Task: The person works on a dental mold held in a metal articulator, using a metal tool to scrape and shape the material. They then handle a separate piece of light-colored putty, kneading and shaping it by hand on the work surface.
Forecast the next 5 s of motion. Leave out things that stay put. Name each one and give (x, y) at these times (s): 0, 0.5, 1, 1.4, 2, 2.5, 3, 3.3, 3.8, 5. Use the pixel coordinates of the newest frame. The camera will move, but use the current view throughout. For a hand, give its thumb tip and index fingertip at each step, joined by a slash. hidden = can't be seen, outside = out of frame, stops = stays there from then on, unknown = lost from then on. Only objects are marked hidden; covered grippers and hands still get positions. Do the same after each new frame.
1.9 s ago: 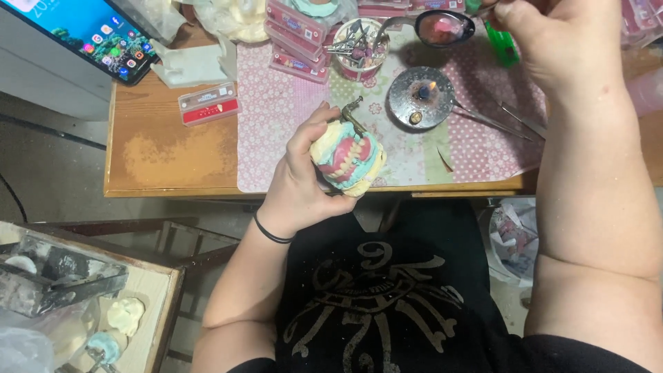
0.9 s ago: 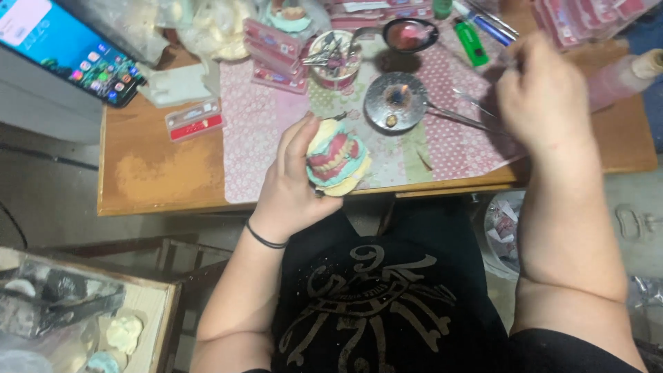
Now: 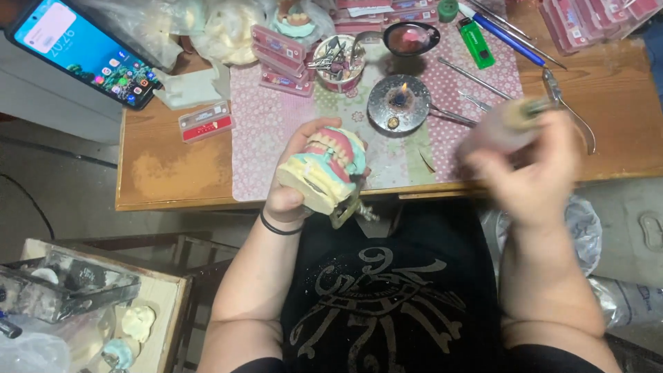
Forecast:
denture model in metal articulator: (324, 169) (319, 175) (320, 178) (318, 181) (330, 180) (339, 164) (349, 161) (349, 160) (346, 162) (344, 160)
metal wax carving tool: (477, 80) (477, 80) (477, 80) (477, 80) (477, 80) (477, 80) (477, 80) (479, 82) (473, 168) (386, 192)
pink alcohol torch bottle: (501, 132) (396, 182) (395, 180) (411, 170) (411, 174) (631, 78) (597, 88) stops
left hand: (303, 196)/(336, 125) (295, 196)/(335, 129) (296, 200)/(338, 134) (297, 211)/(328, 135) (352, 211)/(320, 136) (357, 191)/(329, 133) (366, 192)/(337, 127) (354, 198)/(336, 125) (361, 198)/(332, 128) (361, 191)/(331, 126)
right hand: (473, 153)/(511, 115) (380, 215)/(397, 160) (376, 212)/(398, 155) (395, 200)/(417, 146) (396, 206)/(417, 148) (609, 88)/(646, 57) (532, 101)/(535, 93) (522, 103)/(522, 88) (434, 152)/(435, 150) (358, 175)/(371, 177)

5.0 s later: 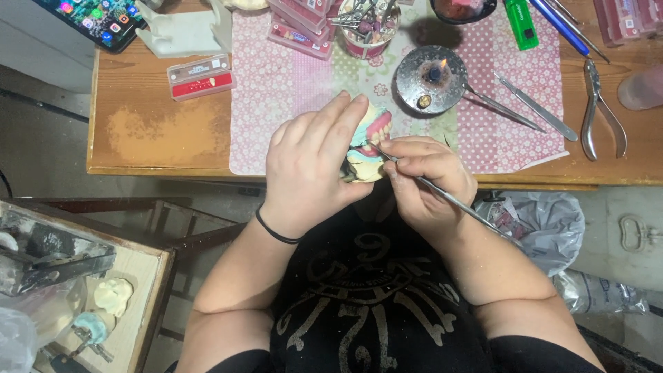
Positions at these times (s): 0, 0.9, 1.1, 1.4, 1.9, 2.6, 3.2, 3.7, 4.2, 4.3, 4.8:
metal wax carving tool: (443, 194) (460, 185) (455, 187) (453, 190) (447, 183) (456, 166) (458, 175) (503, 144) outside outside outside
right hand: (388, 163)/(405, 167) (398, 153)/(415, 157) (393, 154)/(408, 160) (390, 156)/(404, 163) (387, 155)/(402, 159) (396, 155)/(414, 153) (394, 152)/(408, 154) (446, 124)/(464, 126) outside outside outside

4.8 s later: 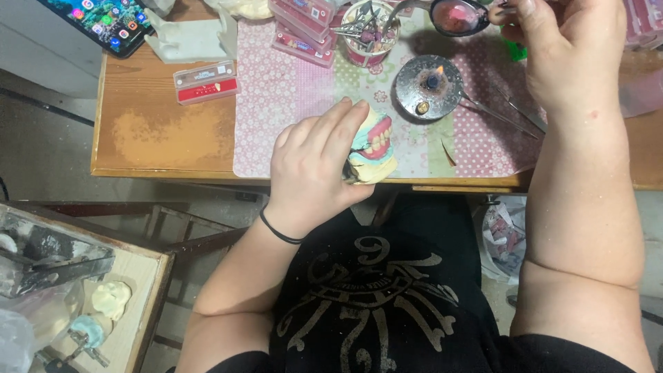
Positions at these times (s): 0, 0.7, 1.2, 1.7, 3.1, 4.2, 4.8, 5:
metal wax carving tool: (503, 9) (483, 153) (473, 161) (476, 162) (466, 161) (479, 141) (531, 119) (519, 78)
right hand: outside (410, 147)/(430, 144) (404, 145)/(419, 149) (405, 149)/(417, 152) (394, 150)/(409, 153) (406, 140)/(424, 142) (448, 114)/(469, 114) unknown

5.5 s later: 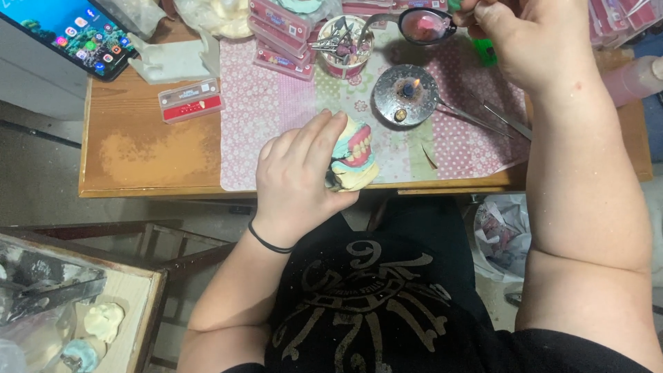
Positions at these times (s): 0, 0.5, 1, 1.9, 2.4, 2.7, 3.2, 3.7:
denture model in metal articulator: (355, 154) (356, 155) (354, 153) (360, 171) (359, 176) (357, 177) (349, 164) (368, 196)
metal wax carving tool: (463, 13) (489, 11) (484, 86) stops
pink alcohol torch bottle: (632, 81) (632, 81) (632, 81) (419, 180) (423, 183) (424, 186) (638, 90) (620, 90)
left hand: (357, 187)/(341, 120) (355, 184)/(342, 119) (351, 184)/(340, 117) (347, 209)/(370, 127) (345, 214)/(367, 137) (345, 216)/(366, 138) (351, 203)/(344, 121) (384, 234)/(355, 155)
right hand: (481, 5)/(469, 9) (536, 18)/(517, 45) (578, 89)/(602, 82) (399, 213)/(417, 154) (400, 214)/(427, 157) (405, 215)/(429, 162) (613, 92)/(656, 65) (589, 140)/(634, 136)

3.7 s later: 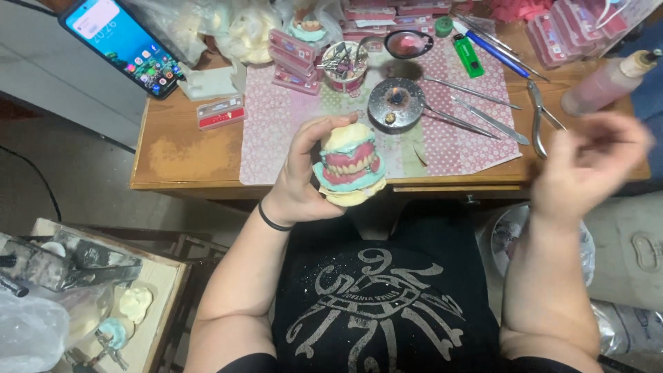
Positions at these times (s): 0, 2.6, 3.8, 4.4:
left hand: (367, 204)/(334, 126) (570, 326)/(632, 313) (89, 306)/(145, 241) (213, 140)/(200, 118)

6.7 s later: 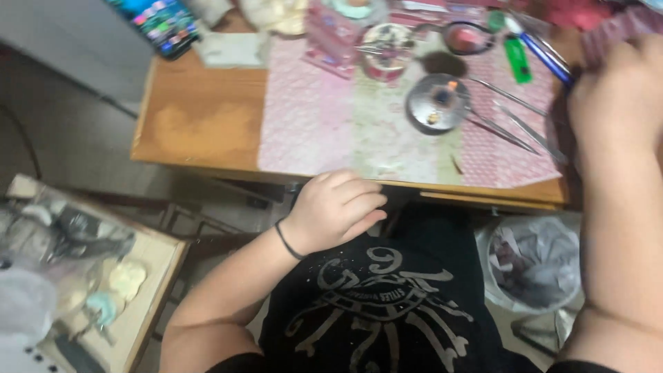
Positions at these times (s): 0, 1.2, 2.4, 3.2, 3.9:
blue dental cast with metal hinge: (94, 313) (94, 313) (97, 309) (210, 168) (241, 101)
pale yellow dental cast: (126, 280) (126, 280) (122, 278) (334, 117) (324, 122)
left hand: (388, 215)/(384, 197) (149, 276)/(159, 239) (102, 325)/(86, 293) (243, 181)/(202, 156) (277, 114)/(222, 69)
right hand: (599, 64)/(607, 53) (176, 343)/(126, 320) (131, 295)/(103, 264) (328, 143)/(336, 91) (334, 141)/(339, 78)

